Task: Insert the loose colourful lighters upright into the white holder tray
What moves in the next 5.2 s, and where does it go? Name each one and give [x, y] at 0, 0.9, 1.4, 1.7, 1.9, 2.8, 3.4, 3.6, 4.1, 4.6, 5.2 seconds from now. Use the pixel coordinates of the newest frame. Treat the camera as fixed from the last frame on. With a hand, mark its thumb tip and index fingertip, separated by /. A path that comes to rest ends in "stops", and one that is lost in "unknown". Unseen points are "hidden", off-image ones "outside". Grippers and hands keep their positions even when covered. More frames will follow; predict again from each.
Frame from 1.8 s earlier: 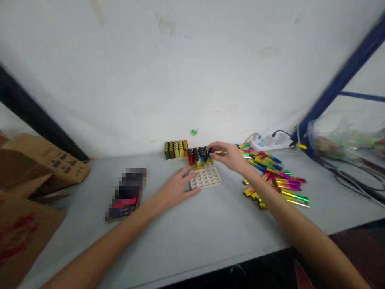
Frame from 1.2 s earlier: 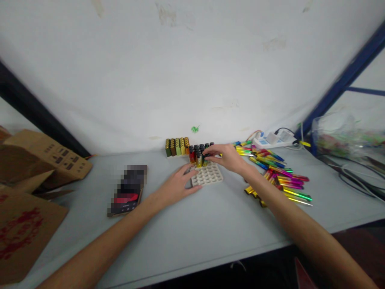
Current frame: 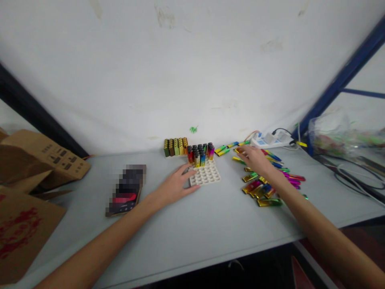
blue and gold lighter: [238, 159] [218, 167] [215, 166] [215, 164] [213, 161] [199, 164] stops
green and gold lighter: hidden hidden hidden hidden hidden hidden [237, 155] [232, 153] [225, 158] [223, 160] [220, 167]
right hand: [238, 155]/[237, 154] [213, 163]/[210, 172] [209, 167]/[219, 177] [207, 165]/[212, 173] [210, 161]/[208, 166] [198, 164]/[204, 167] [238, 159]/[238, 158] [229, 155]/[230, 151] [220, 156]/[231, 163] [213, 156]/[223, 168] [211, 164]/[218, 174]

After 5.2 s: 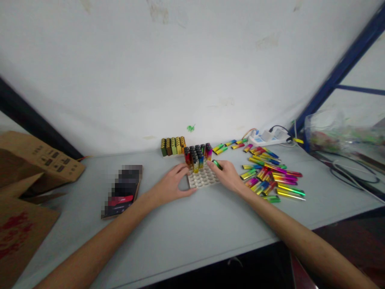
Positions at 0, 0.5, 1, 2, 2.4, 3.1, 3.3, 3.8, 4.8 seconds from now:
green and gold lighter: [218, 165] [217, 162] [207, 143] [203, 150] [203, 154] stops
green and gold lighter: hidden hidden hidden hidden [221, 150] [228, 152] [233, 145] [219, 157] [217, 151]
right hand: [208, 163]/[216, 173] [209, 161]/[210, 165] [207, 144]/[207, 142] [204, 153]/[201, 149] [226, 143]/[221, 140] [232, 156]/[230, 157] [232, 146]/[231, 146] [213, 159]/[219, 166] [216, 155]/[214, 158]

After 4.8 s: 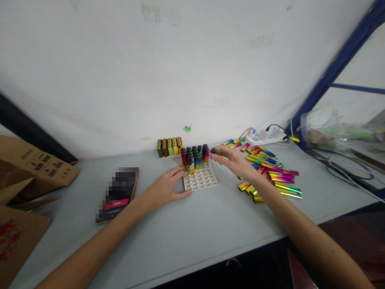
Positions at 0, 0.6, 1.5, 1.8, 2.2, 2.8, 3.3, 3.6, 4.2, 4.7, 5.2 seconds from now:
green and gold lighter: [214, 152] [204, 156] [202, 156] [202, 156] [202, 156] [202, 156] [202, 156] [202, 156] hidden hidden hidden
green and gold lighter: [229, 163] [229, 163] [229, 163] [228, 162] [224, 160] [221, 164] [219, 159] [213, 161] [203, 159] stops
right hand: [213, 155]/[211, 158] [204, 154]/[203, 154] [222, 152]/[222, 152] [228, 163]/[228, 162] [219, 153]/[222, 161] [213, 164]/[220, 171] [210, 160]/[210, 162] [207, 159]/[207, 158] [202, 158]/[202, 156] [235, 143]/[231, 139] [232, 148]/[230, 142]

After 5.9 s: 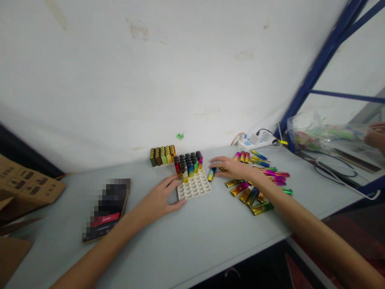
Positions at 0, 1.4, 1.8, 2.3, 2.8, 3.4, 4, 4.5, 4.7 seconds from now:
blue and gold lighter: [212, 173] [208, 167] [212, 171] [204, 176] [190, 172] stops
red and gold lighter: hidden hidden hidden [229, 166] [229, 166] [230, 166] [221, 159] [214, 167] [213, 170]
green and yellow lighter: hidden [225, 163] [225, 163] [225, 163] [225, 163] [225, 165] [212, 161] stops
right hand: [216, 175]/[209, 169] [204, 164]/[207, 174] [206, 171]/[214, 178] [199, 170]/[201, 173] [193, 172]/[197, 174] [223, 158]/[228, 162] [218, 154]/[217, 157] [205, 165]/[216, 175] [204, 168]/[213, 177]

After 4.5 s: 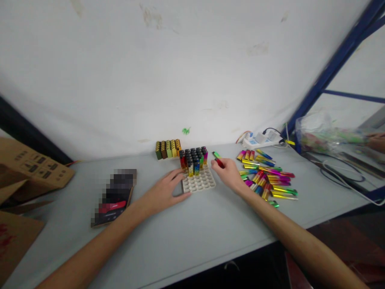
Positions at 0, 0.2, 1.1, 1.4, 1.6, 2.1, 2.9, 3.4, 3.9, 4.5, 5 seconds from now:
red and gold lighter: [220, 163] [218, 165] [184, 163] stops
green and gold lighter: hidden hidden hidden hidden hidden [239, 178] [212, 164] [212, 167] [213, 167] [211, 162] [203, 164]
right hand: [210, 160]/[221, 170] [208, 163]/[218, 172] [182, 163]/[182, 160] [180, 165]/[181, 166] [179, 166]/[180, 164] [236, 183]/[234, 180] [206, 159]/[208, 171] [208, 154]/[213, 175] [210, 156]/[209, 173] [205, 162]/[205, 159] [202, 164]/[201, 164]

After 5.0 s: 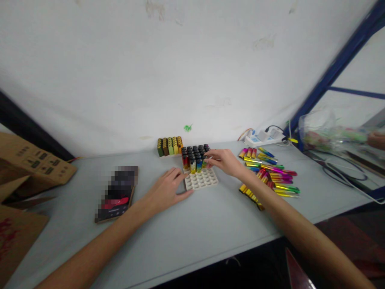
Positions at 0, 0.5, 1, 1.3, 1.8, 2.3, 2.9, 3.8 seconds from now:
gold metallic lighter: hidden [249, 158] [236, 152] [229, 160] [219, 163] [217, 163] [193, 169] [194, 169]
right hand: [204, 161]/[202, 161] [248, 158]/[248, 160] [238, 150]/[237, 150] [223, 150]/[230, 158] [217, 152]/[222, 170] [216, 152]/[211, 168] [196, 174]/[194, 171] [237, 147]/[240, 148]

